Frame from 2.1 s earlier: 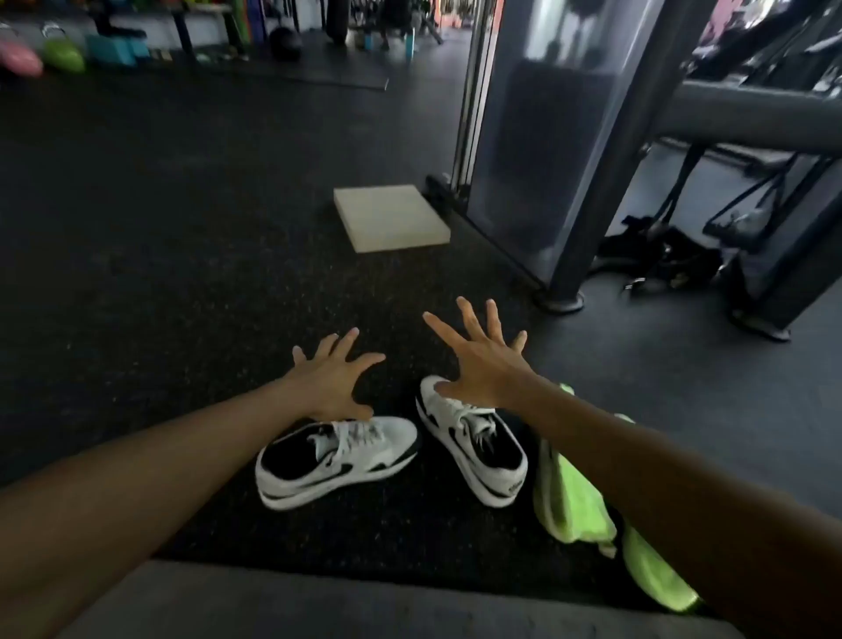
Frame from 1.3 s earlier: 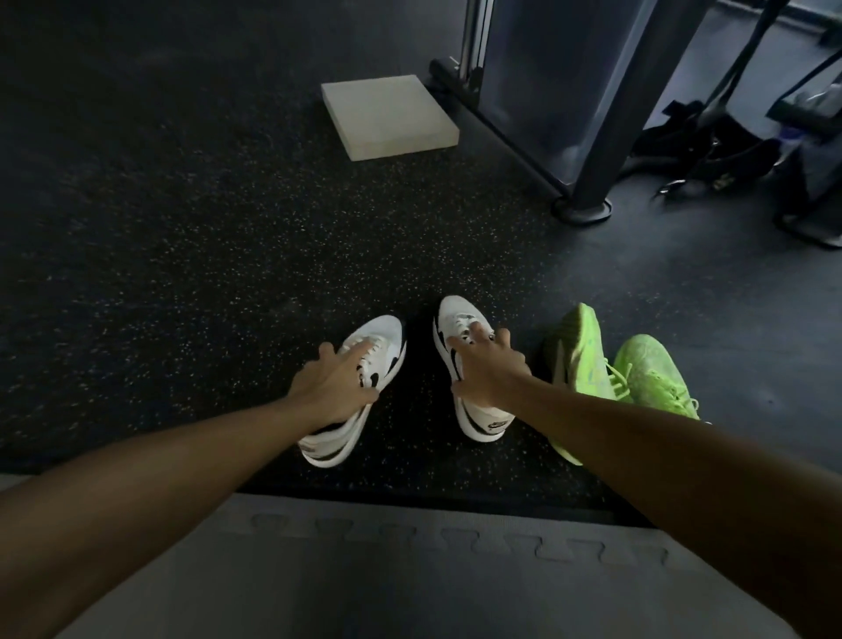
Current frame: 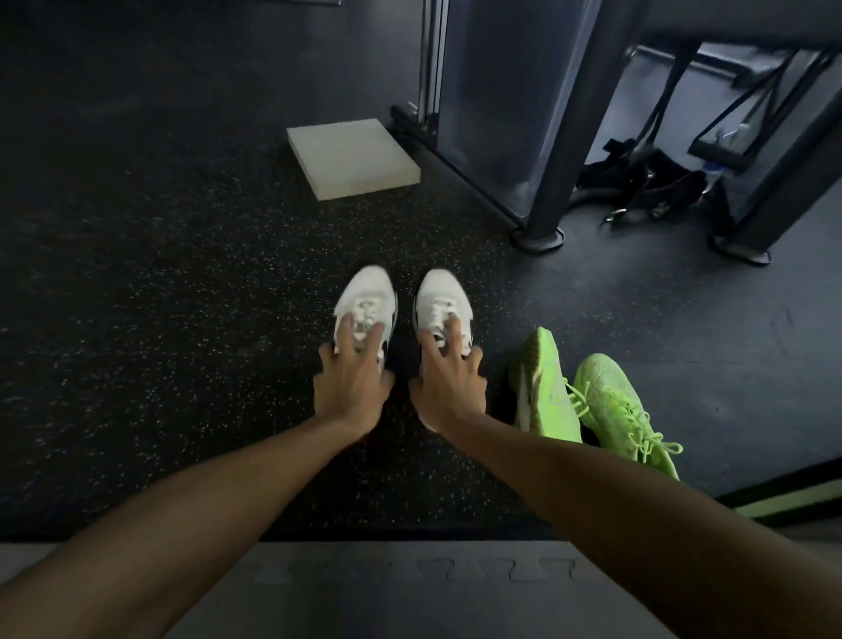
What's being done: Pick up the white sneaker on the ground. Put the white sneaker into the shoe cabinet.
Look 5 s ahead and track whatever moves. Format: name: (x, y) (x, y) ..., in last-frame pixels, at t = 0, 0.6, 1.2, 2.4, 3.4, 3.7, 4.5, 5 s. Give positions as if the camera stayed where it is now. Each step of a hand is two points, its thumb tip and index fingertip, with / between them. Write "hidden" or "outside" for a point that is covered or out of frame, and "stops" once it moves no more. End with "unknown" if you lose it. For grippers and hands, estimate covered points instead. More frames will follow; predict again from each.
white sneaker with black trim (left shoe): (364, 340) outside hidden hidden hidden hidden hidden hidden
white sneaker with black trim (right shoe): (443, 344) outside hidden hidden hidden hidden hidden hidden
left hand: (390, 366)/(379, 315) outside unknown
right hand: (416, 375)/(422, 323) outside unknown

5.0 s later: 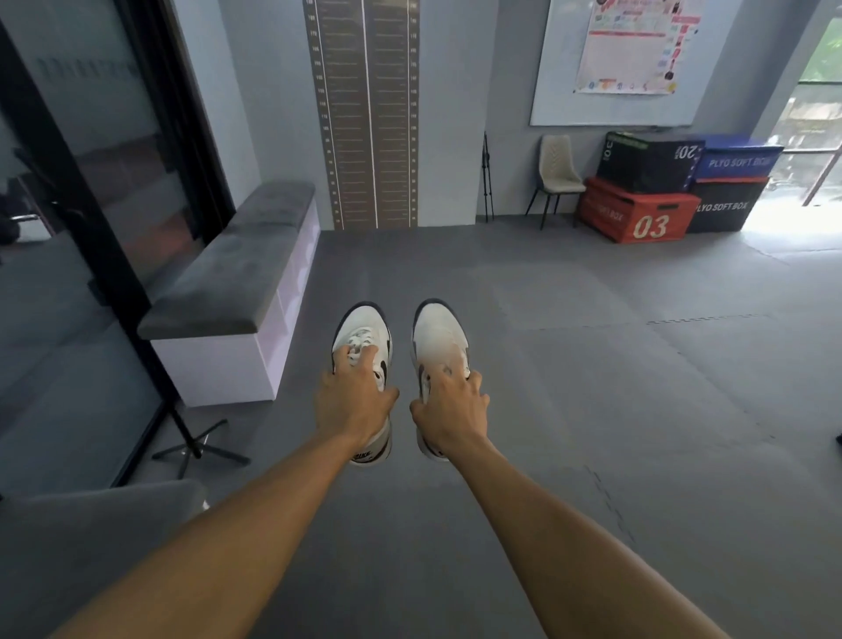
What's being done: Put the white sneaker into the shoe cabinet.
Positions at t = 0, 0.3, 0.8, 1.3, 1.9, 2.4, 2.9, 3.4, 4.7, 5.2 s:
white sneaker with black trim (left shoe): (362, 381) (373, 268) (367, 211) (366, 189) (338, 202) (322, 225) (305, 249) (294, 323) (255, 365) (257, 363)
white sneaker with black trim (right shoe): (441, 377) (421, 268) (405, 213) (394, 185) (355, 195) (329, 210) (309, 232) (297, 307) (261, 351) (263, 349)
left hand: (394, 379)/(372, 342) (391, 284)/(373, 261) (381, 226)/(370, 211) (375, 203)/(363, 195) (345, 210)/(332, 210) (321, 232)/(309, 235) (303, 255)/(292, 260) (290, 325)/(279, 332) (248, 362)/(237, 366) (247, 358)/(239, 363)
right hand: (420, 393)/(424, 354) (406, 298)/(409, 271) (398, 234)/(400, 217) (389, 206)/(388, 195) (350, 211)/(345, 206) (322, 230)/(316, 231) (306, 252)/(298, 255) (293, 324)/(285, 325) (253, 363)/(242, 362) (258, 362)/(244, 360)

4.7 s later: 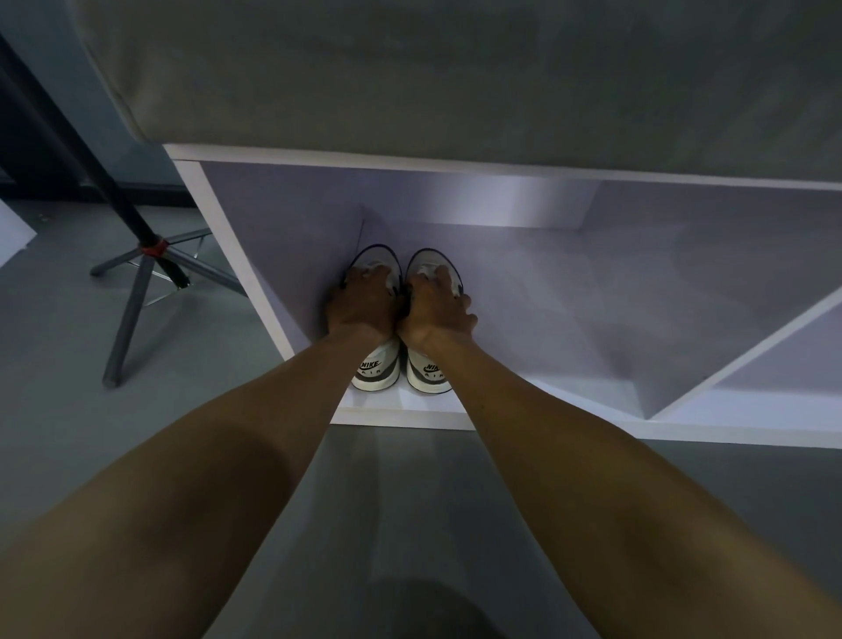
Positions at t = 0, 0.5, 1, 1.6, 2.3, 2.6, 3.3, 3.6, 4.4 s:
white sneaker with black trim (left shoe): (374, 318) (375, 320) (355, 298) (355, 298) hidden hidden hidden hidden hidden
white sneaker with black trim (right shoe): (432, 320) (433, 323) (426, 294) (426, 294) hidden hidden hidden hidden hidden
left hand: (401, 295)/(387, 271) (404, 283)/(393, 271) (426, 352)/(405, 314) unknown
right hand: (402, 316)/(409, 282) (403, 327)/(409, 283) (429, 373)/(433, 327) unknown

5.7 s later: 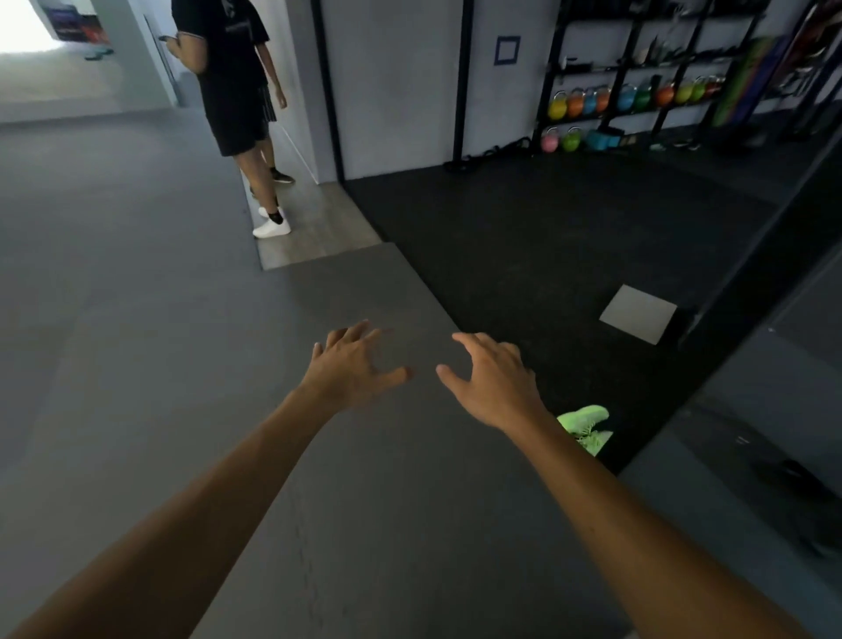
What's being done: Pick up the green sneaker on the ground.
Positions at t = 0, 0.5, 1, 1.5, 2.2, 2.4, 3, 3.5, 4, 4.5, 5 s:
neon green sneaker (left shoe): (581, 419) (581, 419) (581, 419) (581, 419) (581, 419) (581, 419) (566, 408) (557, 405) (559, 405) (558, 406) (573, 384)
neon green sneaker (right shoe): (593, 443) (593, 443) (593, 443) (593, 443) (593, 443) (593, 443) (584, 443) (573, 425) (573, 424) (573, 425) (593, 411)
left hand: (416, 360)/(396, 318) (537, 247)/(539, 223) (617, 272)/(626, 259) (599, 374)/(616, 359) (574, 438)/(586, 429) (574, 436)/(582, 428) (559, 408)/(574, 403) (561, 416)/(569, 403) (555, 420)/(565, 415) (555, 420)/(569, 407) (561, 402)/(573, 391)
right hand: (443, 356)/(459, 324) (539, 244)/(563, 228) (628, 268)/(657, 262) (610, 355)/(632, 349) (575, 432)/(595, 428) (573, 436)/(593, 433) (570, 440)/(585, 432) (560, 424)/(574, 417) (559, 421)/(573, 415) (558, 422)/(573, 417) (571, 417)/(585, 408)

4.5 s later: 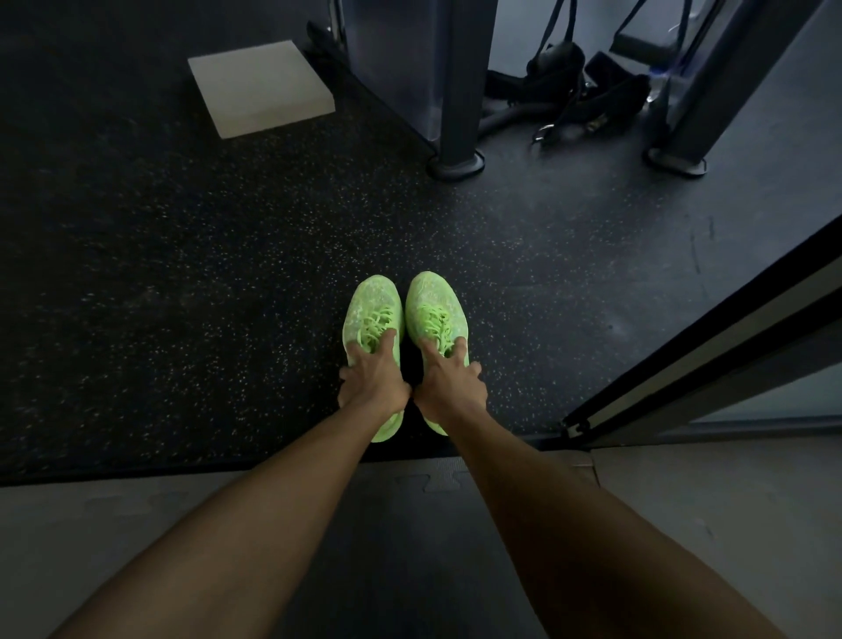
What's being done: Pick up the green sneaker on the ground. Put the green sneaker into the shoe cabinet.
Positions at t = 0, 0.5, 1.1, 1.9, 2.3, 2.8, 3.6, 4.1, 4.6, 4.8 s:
neon green sneaker (left shoe): (374, 353) (349, 272) outside hidden hidden hidden hidden hidden hidden hidden
neon green sneaker (right shoe): (438, 350) (451, 282) (425, 9) hidden hidden hidden hidden hidden hidden hidden
left hand: (405, 386)/(392, 329) (377, 341)/(370, 288) (282, 114)/outside unknown
right hand: (417, 384)/(423, 337) (437, 346)/(437, 295) (403, 116)/outside unknown

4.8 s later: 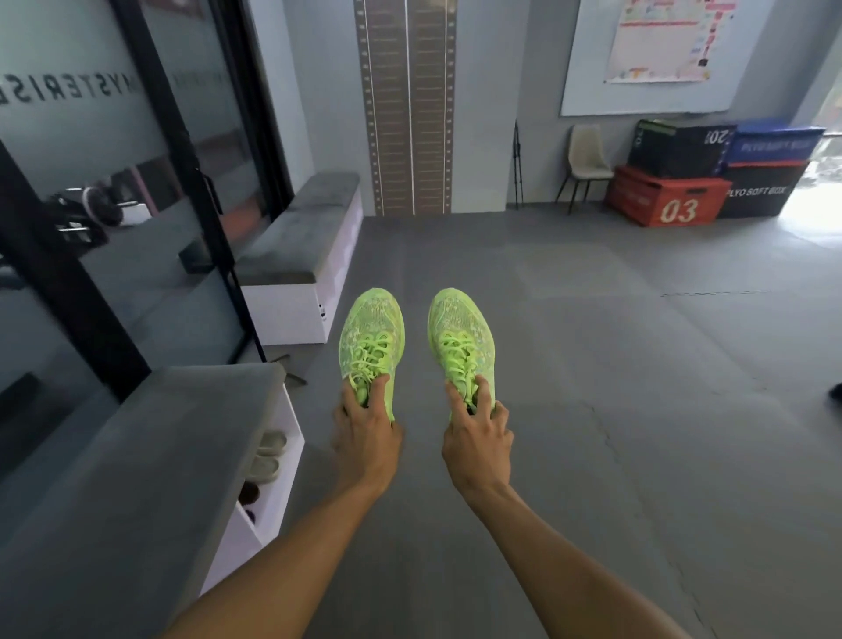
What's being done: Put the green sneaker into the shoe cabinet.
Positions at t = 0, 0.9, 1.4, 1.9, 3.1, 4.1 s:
neon green sneaker (left shoe): (370, 358) (407, 215) (408, 180) (412, 166) (369, 195) (344, 273)
neon green sneaker (right shoe): (462, 357) (448, 210) (438, 177) (434, 161) (378, 190) (345, 264)
left hand: (392, 426)/(382, 377) (419, 242)/(413, 220) (416, 204)/(413, 186) (421, 182)/(416, 170) (375, 194)/(364, 194) (348, 270)/(339, 271)
right hand: (460, 433)/(452, 385) (443, 236)/(443, 215) (434, 198)/(435, 184) (432, 176)/(431, 165) (380, 190)/(372, 192) (347, 265)/(342, 267)

